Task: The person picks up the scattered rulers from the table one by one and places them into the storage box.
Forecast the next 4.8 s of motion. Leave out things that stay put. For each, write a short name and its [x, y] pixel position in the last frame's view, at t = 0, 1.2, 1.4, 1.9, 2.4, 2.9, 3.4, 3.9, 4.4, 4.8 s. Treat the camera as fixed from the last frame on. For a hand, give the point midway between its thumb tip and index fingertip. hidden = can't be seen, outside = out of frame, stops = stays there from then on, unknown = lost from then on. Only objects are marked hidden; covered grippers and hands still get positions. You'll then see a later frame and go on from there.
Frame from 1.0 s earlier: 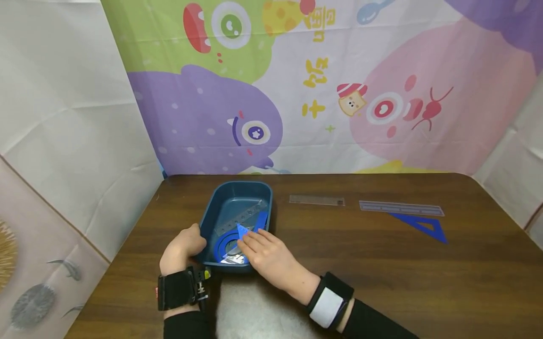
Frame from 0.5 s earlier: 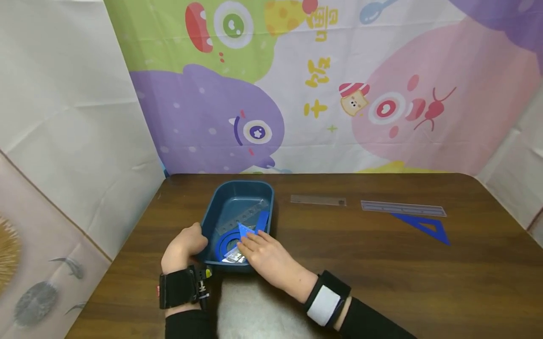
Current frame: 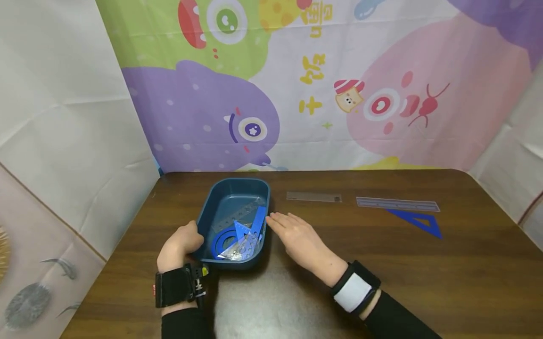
dark blue triangle ruler: [423, 221] [419, 220] [417, 222] [419, 231] [417, 234] [409, 218] [344, 216] [275, 219] [251, 244] [242, 245]
right hand: [274, 223] [412, 219] [407, 222] [410, 232] [407, 232] [409, 223] [346, 213] [282, 215] [259, 234] [255, 234]

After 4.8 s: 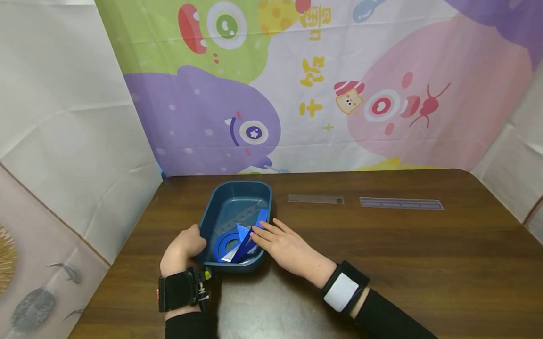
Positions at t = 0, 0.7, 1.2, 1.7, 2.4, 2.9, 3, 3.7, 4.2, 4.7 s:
long translucent purple ruler: [401, 203] [401, 203] [402, 204] [406, 208] [368, 183] [277, 203] [266, 208] [238, 220] stops
right hand: [257, 236] [280, 213] [356, 199] [360, 203] [330, 200] [258, 243] [250, 250] [246, 240] [304, 195] [322, 200]

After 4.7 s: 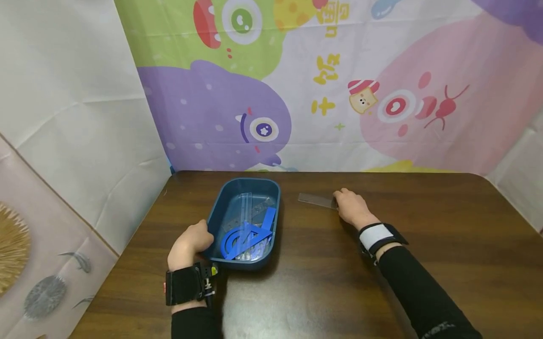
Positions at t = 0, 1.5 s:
short clear straight ruler: [325, 202] [258, 215]
right hand: [331, 201] [270, 199]

